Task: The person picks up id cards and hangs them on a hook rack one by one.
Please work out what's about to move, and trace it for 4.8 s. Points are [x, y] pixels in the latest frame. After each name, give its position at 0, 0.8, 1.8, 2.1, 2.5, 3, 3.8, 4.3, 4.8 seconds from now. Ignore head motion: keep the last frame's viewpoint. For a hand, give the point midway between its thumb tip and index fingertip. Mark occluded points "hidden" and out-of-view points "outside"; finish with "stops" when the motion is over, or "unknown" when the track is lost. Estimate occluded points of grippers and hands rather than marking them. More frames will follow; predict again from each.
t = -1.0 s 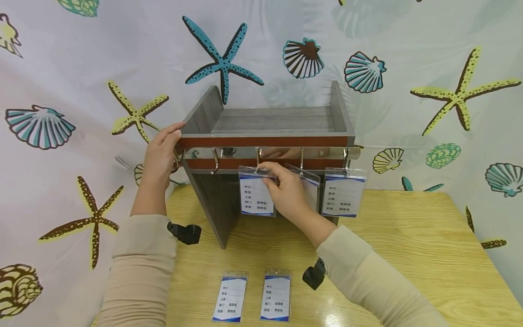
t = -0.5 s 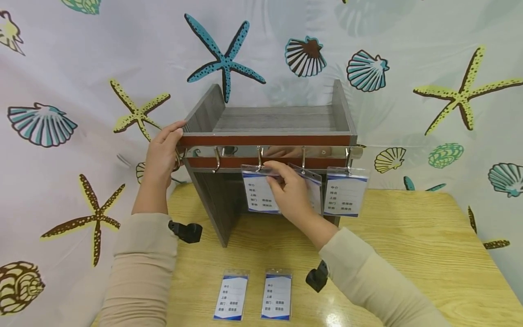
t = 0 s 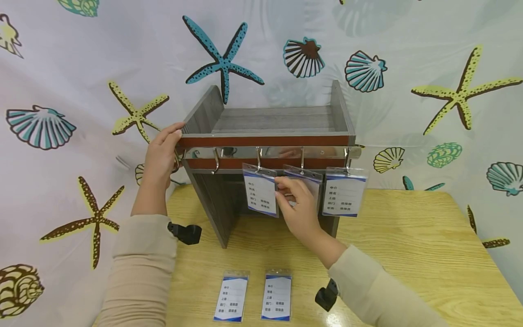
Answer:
right hand: [260, 185] [269, 221] [267, 252] [268, 256] [269, 262] [268, 267] [269, 269] [270, 264] [267, 258]

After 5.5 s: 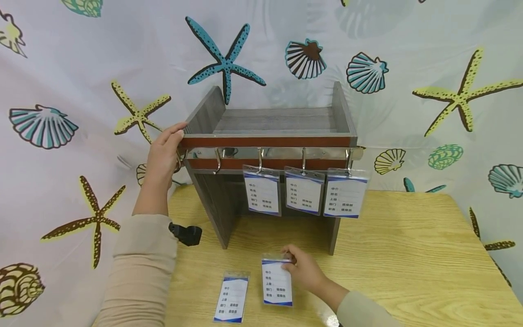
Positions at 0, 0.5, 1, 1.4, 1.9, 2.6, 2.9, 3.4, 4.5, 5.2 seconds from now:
blue and white ID card: [277, 281] [268, 268] [254, 246] [248, 235] [235, 220] [220, 201] [218, 201] [214, 203] [221, 194] [223, 190]
right hand: [265, 249] [258, 238] [247, 220] [241, 209] [228, 195] [213, 176] [210, 174] [208, 173] [210, 172] [215, 175]

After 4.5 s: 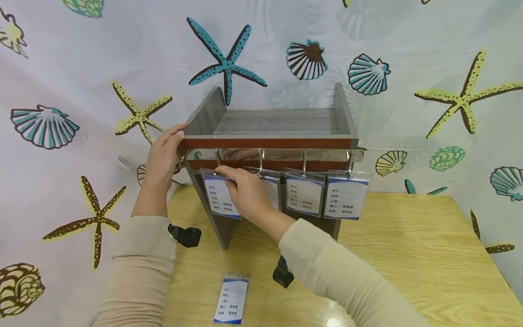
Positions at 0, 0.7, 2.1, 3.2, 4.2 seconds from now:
left hand: [179, 131] [179, 130] [177, 191] [214, 255] [221, 269]
right hand: [211, 173] [216, 176] [307, 166] [322, 139] unknown

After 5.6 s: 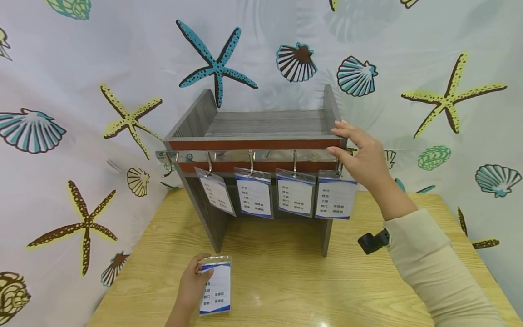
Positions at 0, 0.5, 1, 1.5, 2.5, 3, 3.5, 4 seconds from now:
blue and white ID card: [215, 286] [209, 261] [207, 248] [195, 231] [173, 203] [174, 204] [181, 198] [183, 194]
left hand: [205, 251] [196, 230] [194, 220] [181, 202] [159, 173] [161, 174] [167, 173] [168, 172]

